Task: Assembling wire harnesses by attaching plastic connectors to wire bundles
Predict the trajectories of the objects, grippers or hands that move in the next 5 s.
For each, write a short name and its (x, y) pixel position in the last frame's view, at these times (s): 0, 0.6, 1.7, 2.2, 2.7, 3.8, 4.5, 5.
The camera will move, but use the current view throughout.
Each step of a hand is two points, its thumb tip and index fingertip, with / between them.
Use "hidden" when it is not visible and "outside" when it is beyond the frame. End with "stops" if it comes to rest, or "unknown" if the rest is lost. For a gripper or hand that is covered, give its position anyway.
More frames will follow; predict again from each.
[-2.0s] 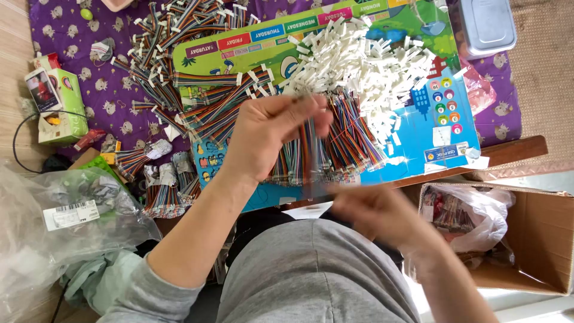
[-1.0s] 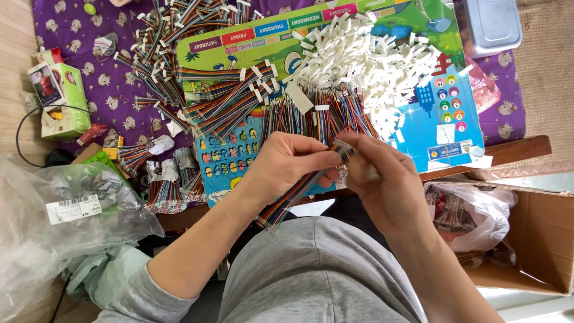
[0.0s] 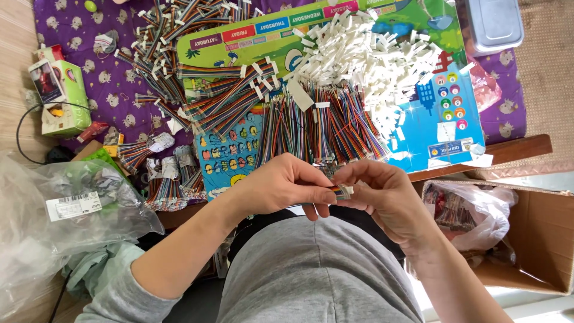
multicolored ribbon wire bundle: (300, 197) (301, 193) (291, 185) (288, 182) (288, 184) (290, 192) (298, 187) (307, 172)
small white plastic connector: (348, 190) (337, 176) (343, 183) (343, 181) (342, 183) (341, 184) (339, 181) (341, 167)
left hand: (336, 201)/(336, 202) (341, 193)/(340, 195) (330, 193)/(331, 196) (329, 192)/(333, 195) (327, 192)/(329, 196) (332, 194)/(333, 205) (329, 183)/(323, 203) (330, 177)/(320, 191)
right hand: (338, 187)/(336, 173) (341, 188)/(332, 176) (350, 191)/(342, 175) (346, 185)/(340, 174) (345, 186)/(339, 175) (337, 192)/(338, 184) (335, 188)/(335, 182) (337, 171)/(338, 166)

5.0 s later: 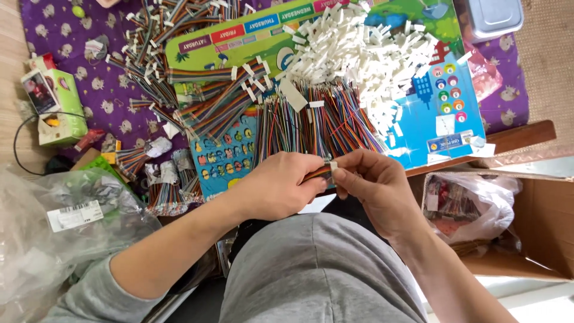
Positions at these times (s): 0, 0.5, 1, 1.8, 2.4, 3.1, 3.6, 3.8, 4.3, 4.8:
multicolored ribbon wire bundle: (291, 182) (280, 180) (218, 118) stops
multicolored ribbon wire bundle: hidden hidden hidden (343, 126) (351, 131) (342, 141) (323, 117) (311, 136) (306, 193) (306, 194)
small white plastic connector: (334, 169) (326, 172) (299, 148) (256, 108) stops
left hand: (323, 179)/(313, 193) (317, 178)/(302, 185) (287, 123)/(293, 103) (326, 158)/(327, 165) (344, 165)/(343, 170) (350, 168)/(358, 173) (344, 165)/(356, 158) (309, 110)/(325, 111) (334, 170)/(334, 172) (337, 170)/(338, 173)
right hand: (331, 172)/(331, 167) (325, 175)/(324, 173) (359, 150)/(371, 152) (364, 143)/(364, 146) (372, 147)/(367, 146) (346, 184)/(342, 195) (337, 179)/(337, 198) (327, 192)/(339, 219) (333, 140)/(322, 150) (346, 141)/(338, 155)

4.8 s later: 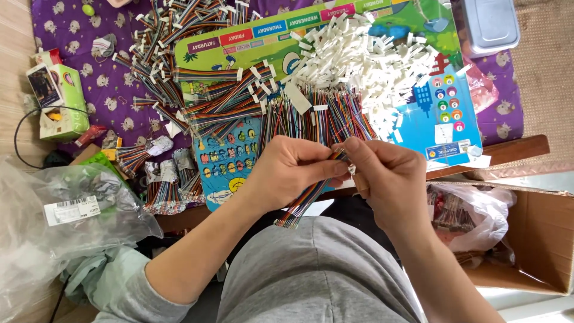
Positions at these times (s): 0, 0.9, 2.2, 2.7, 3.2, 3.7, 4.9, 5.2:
multicolored ribbon wire bundle: (310, 190) (294, 182) (282, 202) (277, 201) stops
small white plastic connector: (352, 169) (359, 166) (339, 192) (336, 194) (335, 196) (333, 193) (330, 185) (330, 174)
left hand: (342, 169)/(343, 172) (325, 159)/(331, 161) (326, 203)/(328, 205) (324, 204)/(327, 208) (322, 204)/(325, 207) (323, 203)/(323, 208) (322, 195)/(324, 203) (323, 186)/(326, 201)
right hand: (352, 140)/(343, 153) (358, 169)/(341, 137) (344, 194)/(337, 184) (341, 200)/(338, 189) (340, 201)/(335, 190) (337, 196)/(333, 190) (329, 184)/(328, 183) (326, 180)/(328, 176)

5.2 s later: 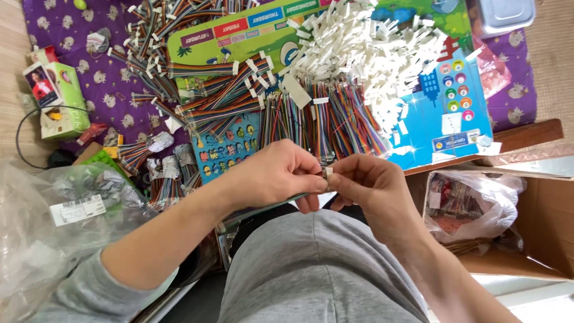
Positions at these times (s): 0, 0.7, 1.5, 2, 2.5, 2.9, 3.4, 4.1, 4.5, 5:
multicolored ribbon wire bundle: (274, 202) (284, 187) (276, 172) (214, 100) (218, 102) (218, 102) hidden hidden hidden hidden
small white plastic connector: (329, 174) (332, 174) (323, 162) hidden hidden hidden hidden hidden hidden hidden
handful of white plastic connectors: hidden hidden hidden hidden (406, 30) (433, 33) (402, 80) (367, 109) (377, 104) (363, 144)
left hand: (321, 188)/(325, 203) (317, 183)/(308, 201) (314, 172)/(303, 179) (240, 104)/(237, 97) (328, 163)/(320, 142) (329, 168)/(327, 139) (286, 73)/(292, 66) (332, 113)/(328, 111) (340, 114)/(362, 98) (336, 136)/(343, 131)
right hand: (325, 180)/(326, 176) (330, 178)/(330, 170) (324, 164)/(324, 161) (397, 35)/(406, 16) (401, 31)/(404, 46) outside/(440, 16) (405, 56)/(400, 48) (381, 78)/(367, 61) (391, 71)/(376, 52) (346, 122)/(330, 130)

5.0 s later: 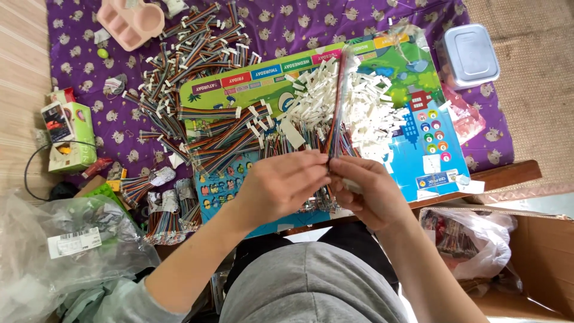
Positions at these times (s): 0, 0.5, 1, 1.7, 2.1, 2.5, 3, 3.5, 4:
multicolored ribbon wire bundle: (338, 112) (302, 147) (303, 203) (302, 204) (300, 204) (297, 206) (298, 209) (294, 208) (296, 196)
handful of white plastic connectors: (352, 185) (343, 197) hidden hidden hidden hidden hidden hidden hidden
left hand: (326, 179)/(332, 174) (312, 153)/(322, 155) (329, 178)/(331, 178) (326, 181)/(330, 181) (325, 179)/(327, 179) (329, 182)/(329, 184) (328, 184)/(325, 185) (324, 177)/(326, 183) (322, 176)/(329, 177)
right hand: (336, 165)/(322, 172) (317, 199)/(314, 209) (334, 150)/(326, 154) (334, 153)/(329, 163) (336, 155)/(328, 162) (326, 160)/(316, 162) (330, 156)/(324, 170) (318, 156)/(313, 165) (328, 156)/(320, 161)

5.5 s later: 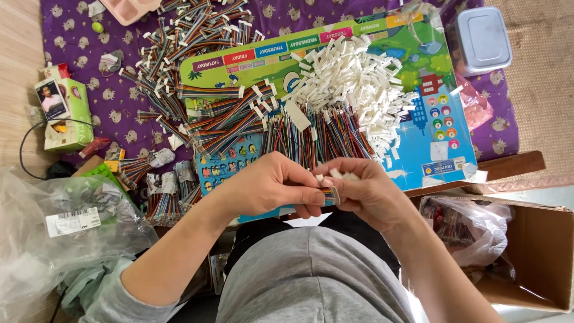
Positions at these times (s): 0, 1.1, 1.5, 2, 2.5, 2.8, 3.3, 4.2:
multicolored ribbon wire bundle: (291, 199) (275, 192) (273, 192) (271, 189) (268, 185) (267, 186) (262, 190) (227, 125)
handful of white plastic connectors: (343, 175) (354, 176) (351, 176) (349, 175) (349, 171) (344, 172) (335, 182) (379, 163)
small white plastic connector: (320, 179) (332, 182) (329, 182) (324, 179) (322, 169) (320, 170) (309, 181) (263, 109)
left hand: (324, 201)/(326, 204) (318, 194)/(318, 198) (313, 193)/(314, 198) (311, 189)/(313, 193) (311, 181)/(313, 190) (310, 178)/(310, 189) (297, 188)/(298, 203) (259, 120)/(256, 108)
right hand: (322, 184)/(318, 176) (338, 188)/(327, 175) (335, 191)/(326, 177) (330, 187)/(321, 176) (324, 177)/(321, 169) (320, 175)/(316, 170) (308, 183)/(304, 180) (372, 134)/(359, 145)

